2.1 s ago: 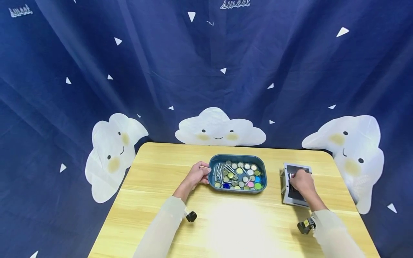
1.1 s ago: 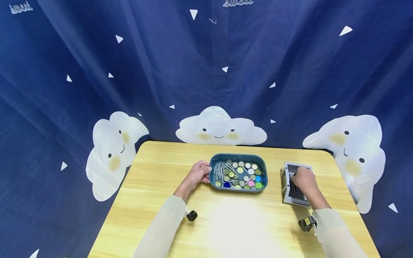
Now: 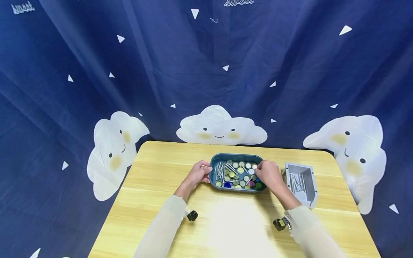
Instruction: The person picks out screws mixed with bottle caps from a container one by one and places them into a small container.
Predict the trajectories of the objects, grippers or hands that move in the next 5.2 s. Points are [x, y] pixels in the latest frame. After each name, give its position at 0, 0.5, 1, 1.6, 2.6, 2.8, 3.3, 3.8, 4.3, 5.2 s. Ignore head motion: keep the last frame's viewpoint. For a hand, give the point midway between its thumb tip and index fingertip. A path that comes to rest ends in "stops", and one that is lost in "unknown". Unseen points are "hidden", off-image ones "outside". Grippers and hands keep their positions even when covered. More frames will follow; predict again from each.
silver screw: [249, 179] hidden hidden [247, 173] [273, 162] [283, 163] [292, 176] [293, 176] [292, 176] hidden
right hand: [259, 173] [248, 180] [247, 179] [248, 178] [275, 166] [285, 167] [296, 181] [296, 185] [296, 184] [258, 162]

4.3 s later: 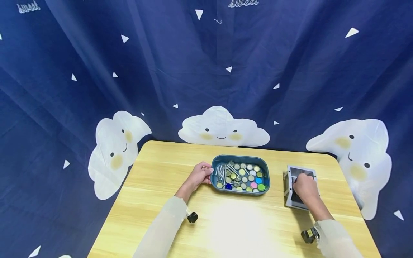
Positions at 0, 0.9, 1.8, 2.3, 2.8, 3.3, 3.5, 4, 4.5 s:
silver screw: [247, 172] [247, 172] hidden hidden hidden [254, 169] [263, 167] [289, 170] [295, 180]
right hand: [298, 187] [260, 164] [244, 173] [244, 172] [245, 171] [256, 172] [266, 171] [291, 174] [301, 186]

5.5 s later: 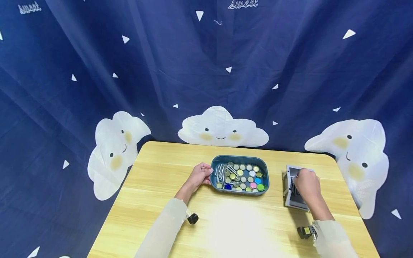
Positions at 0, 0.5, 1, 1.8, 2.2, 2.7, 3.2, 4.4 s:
silver screw: [234, 183] [234, 183] [234, 183] hidden hidden hidden [248, 169] [295, 178]
right hand: [301, 181] [271, 166] [239, 177] [233, 184] [232, 184] [235, 182] [250, 175] [299, 181]

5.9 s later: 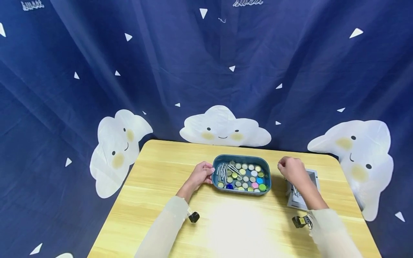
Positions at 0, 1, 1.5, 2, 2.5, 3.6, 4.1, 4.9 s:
silver screw: [235, 170] [235, 170] [234, 169] [233, 168] [231, 167] [277, 162] [297, 177] [296, 180]
right hand: [280, 166] [239, 168] [236, 171] [233, 171] [235, 171] [279, 168] [302, 180] [300, 188]

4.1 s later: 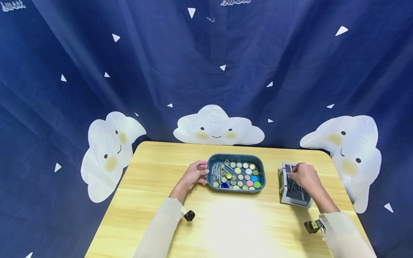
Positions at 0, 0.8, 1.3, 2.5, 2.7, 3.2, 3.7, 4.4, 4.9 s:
right hand: [295, 177] [293, 184] [294, 183] [249, 158] [240, 161] [229, 167] [225, 170] [227, 173] [233, 169]

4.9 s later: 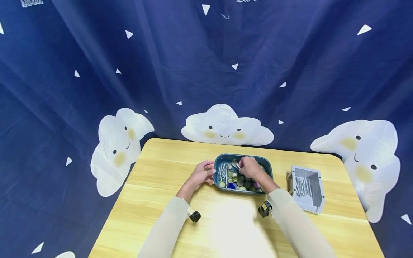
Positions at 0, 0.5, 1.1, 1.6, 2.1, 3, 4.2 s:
silver screw: [237, 166] [247, 166] [276, 162] [295, 170] [299, 178] hidden hidden
right hand: [240, 170] [249, 169] [278, 167] [297, 173] [302, 183] [304, 181] [250, 162]

